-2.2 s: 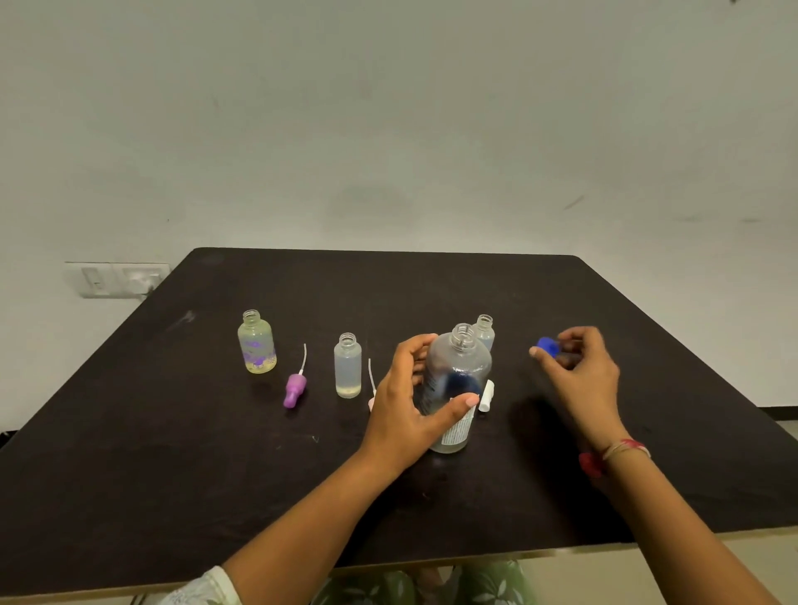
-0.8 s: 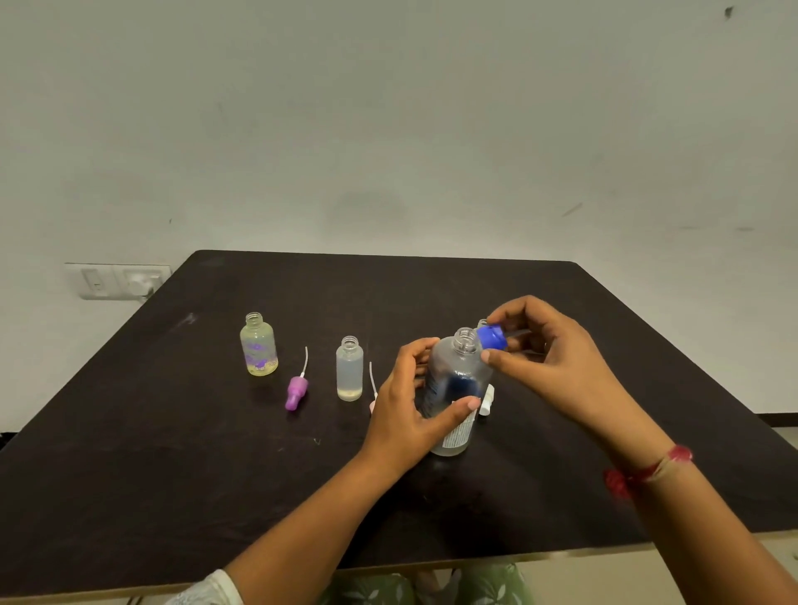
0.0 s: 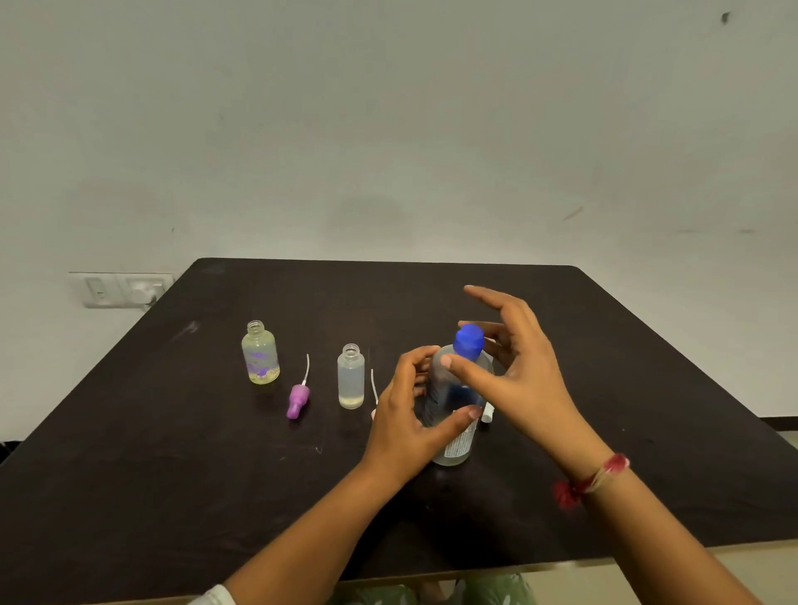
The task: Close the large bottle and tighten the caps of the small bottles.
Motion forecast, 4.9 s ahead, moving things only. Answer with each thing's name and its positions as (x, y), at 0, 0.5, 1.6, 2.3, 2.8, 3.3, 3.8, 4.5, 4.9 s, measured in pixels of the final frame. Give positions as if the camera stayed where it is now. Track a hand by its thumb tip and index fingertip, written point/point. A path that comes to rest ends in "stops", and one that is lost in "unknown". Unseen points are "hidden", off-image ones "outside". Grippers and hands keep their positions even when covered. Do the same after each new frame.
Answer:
right hand: (443, 358)/(462, 293) (470, 348)/(454, 318) (449, 342)/(463, 332) (453, 348)/(464, 332) (466, 347)/(464, 330) (443, 343)/(461, 334) (440, 343)/(464, 335) (450, 346)/(447, 326) (426, 348)/(471, 338)

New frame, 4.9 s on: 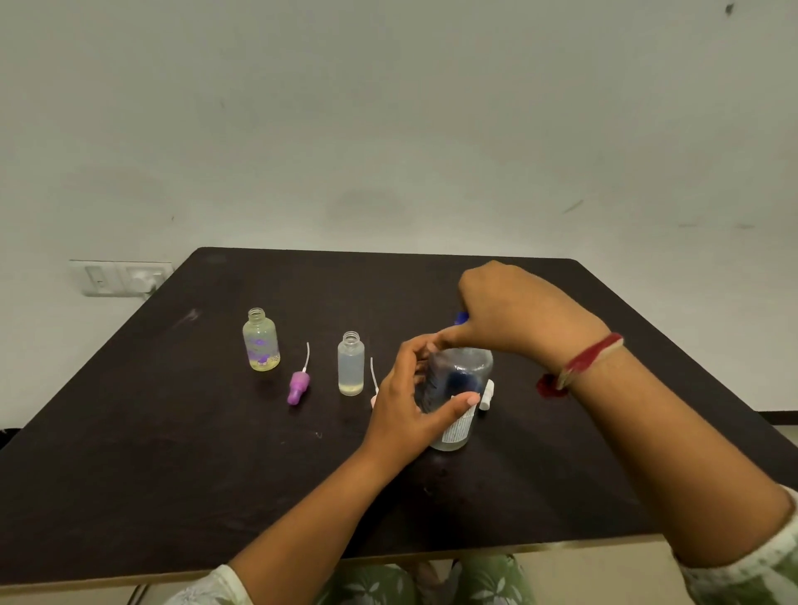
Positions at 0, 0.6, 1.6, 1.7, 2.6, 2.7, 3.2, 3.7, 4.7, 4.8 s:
right hand: (429, 335)/(475, 324) (460, 333)/(459, 317) (451, 333)/(463, 316) (443, 332)/(475, 327) (444, 355)/(454, 282) (456, 352)/(449, 282) (444, 357)/(459, 282) (452, 356)/(459, 285) (453, 340)/(462, 311) (444, 347)/(461, 300)

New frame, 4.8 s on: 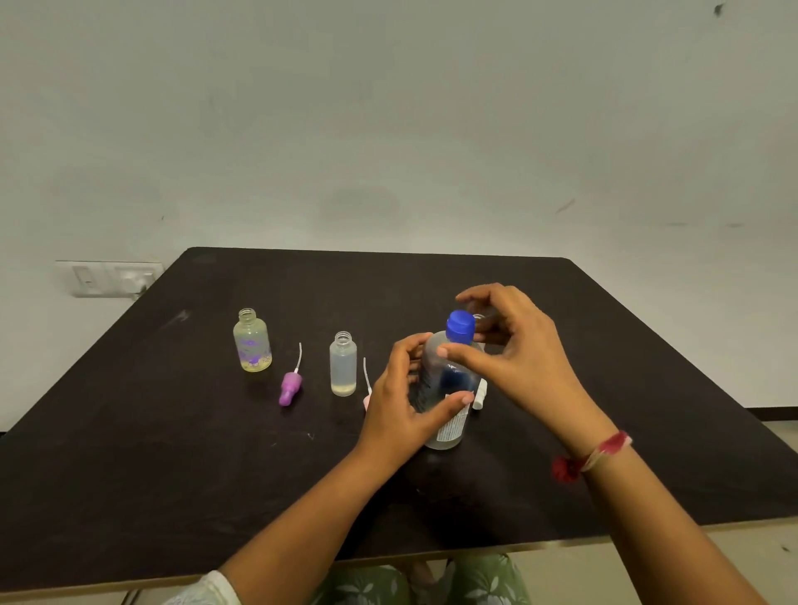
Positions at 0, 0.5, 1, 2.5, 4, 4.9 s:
large clear plastic bottle with label: (450, 388) (451, 390) (454, 390) (578, 339) (557, 318) (545, 287)
blue bottle cap: (460, 326) (462, 326) (463, 326) (602, 285) (567, 269) (566, 268)
left hand: (472, 391)/(435, 333) (470, 391)/(435, 334) (470, 391)/(436, 334) (478, 400)/(440, 331) (480, 357)/(450, 321) (484, 353)/(467, 321)
right hand: (437, 347)/(453, 300) (442, 346)/(455, 304) (439, 349)/(465, 286) (551, 338)/(598, 304) (526, 348)/(569, 320) (466, 397)/(481, 378)

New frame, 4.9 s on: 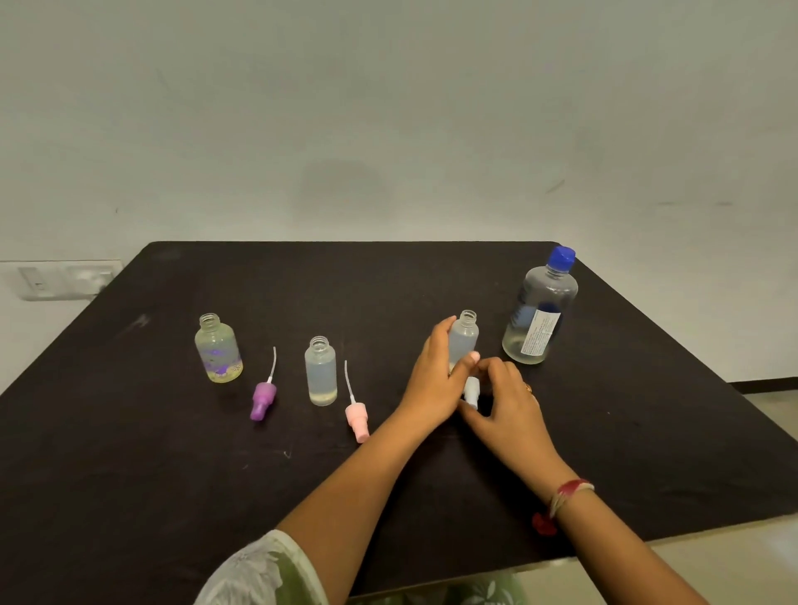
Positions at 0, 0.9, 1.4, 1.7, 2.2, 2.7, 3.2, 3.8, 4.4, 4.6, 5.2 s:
white spray cap with tube: (471, 392) (484, 269) (514, 280) (513, 279) (463, 284) (446, 302) stops
small clear bottle: (461, 342) (439, 332) (439, 333) (440, 332) (442, 332) (438, 333) stops
left hand: (474, 350)/(455, 316) (445, 340)/(434, 311) stops
right hand: (456, 399)/(472, 378) (475, 270)/(485, 255) (520, 263)/(507, 275) (516, 269)/(509, 275) (461, 285)/(467, 260) (448, 300)/(439, 280) (433, 310)/(449, 277) (434, 323)/(439, 276) (436, 319)/(430, 294) (428, 318)/(436, 298) (429, 323)/(435, 286)

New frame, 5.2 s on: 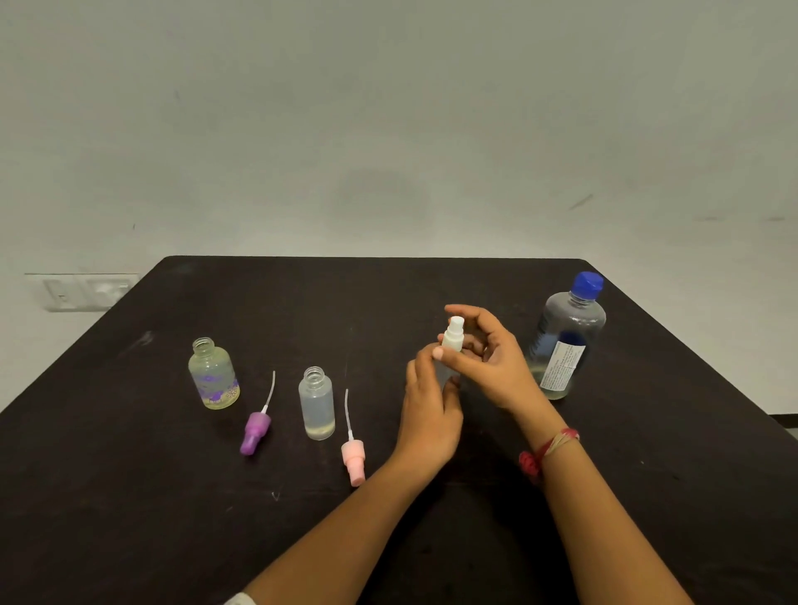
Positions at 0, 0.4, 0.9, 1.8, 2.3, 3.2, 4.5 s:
right hand: (436, 352)/(444, 312) (439, 350)/(444, 321) (440, 355)/(442, 316) (440, 354)/(446, 313) (438, 351)/(441, 315) (440, 353)/(441, 330) (434, 353)/(436, 333)

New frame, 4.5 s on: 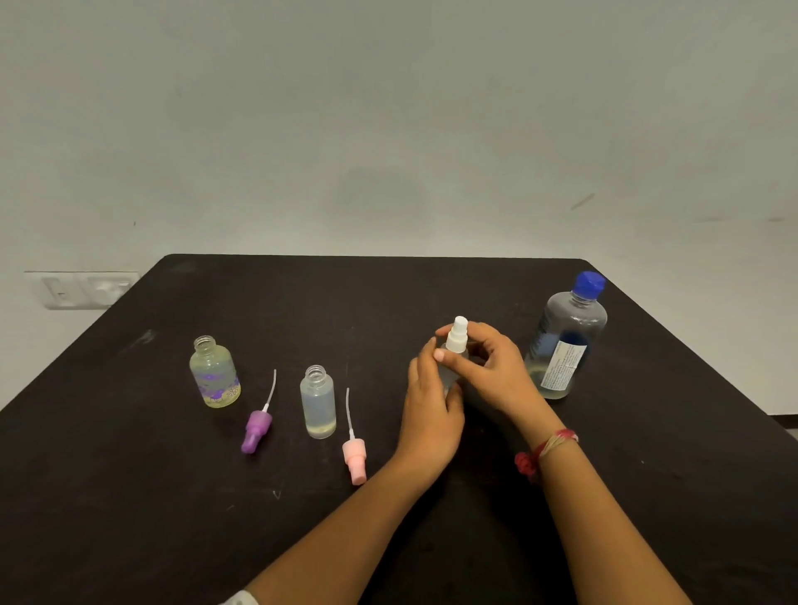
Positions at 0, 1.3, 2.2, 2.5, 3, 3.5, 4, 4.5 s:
white spray cap with tube: (458, 333) (471, 316) stops
small clear bottle: (318, 403) (318, 394) (357, 375) (374, 363) (378, 365) (384, 365) (406, 381) (404, 385)
pink spray cap with tube: (355, 459) (355, 458) (430, 358) (436, 350) (461, 336) (456, 338) (425, 335) (413, 347)
left hand: (456, 379)/(437, 329) (349, 387)/(310, 345) (382, 374)/(352, 337) (396, 361)/(364, 329) (398, 359)/(376, 339) (405, 362)/(383, 339) (428, 380)/(407, 351) (423, 379)/(406, 351)
right hand: (435, 353)/(437, 333) (329, 476)/(350, 425) (412, 364)/(417, 343) (424, 351)/(420, 329) (448, 338)/(445, 324) (439, 338)/(440, 327) (413, 351)/(427, 310) (406, 359)/(411, 332)

